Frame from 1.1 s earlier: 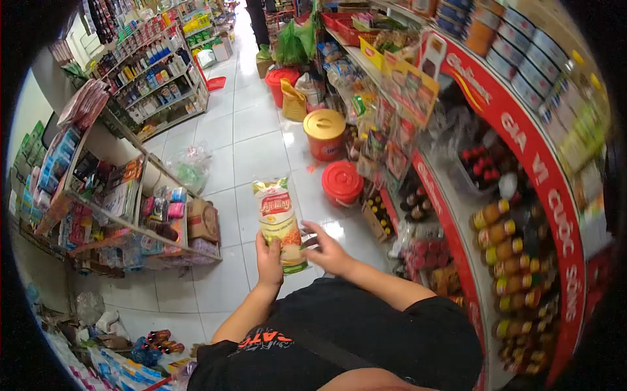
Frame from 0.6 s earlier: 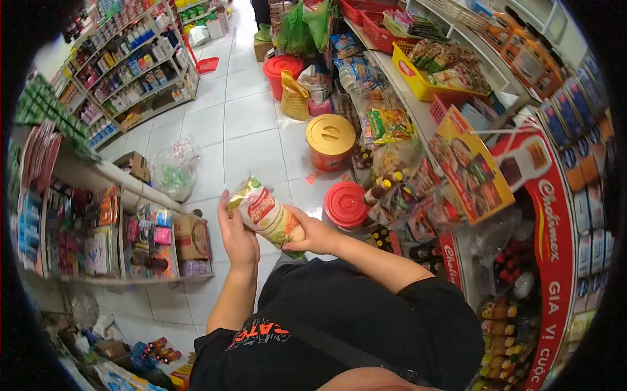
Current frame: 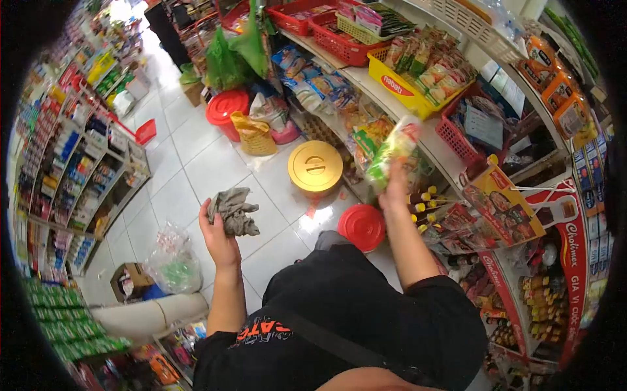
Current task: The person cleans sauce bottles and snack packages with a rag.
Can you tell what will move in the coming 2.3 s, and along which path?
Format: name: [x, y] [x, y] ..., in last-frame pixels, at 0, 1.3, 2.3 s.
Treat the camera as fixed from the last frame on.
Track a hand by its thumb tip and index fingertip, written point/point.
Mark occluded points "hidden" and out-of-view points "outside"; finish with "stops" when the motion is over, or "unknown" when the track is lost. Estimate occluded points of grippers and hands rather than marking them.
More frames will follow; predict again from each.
mayonnaise bottle in printed plastic wrapper: [394, 152] [434, 71] hidden
gray rag: [233, 211] [268, 84] [255, 92]
left hand: [216, 214]/[209, 198] [256, 80]/[252, 72] [257, 82]/[249, 65]
right hand: [394, 160]/[390, 154] [433, 76]/[440, 66] [377, 39]/[377, 33]

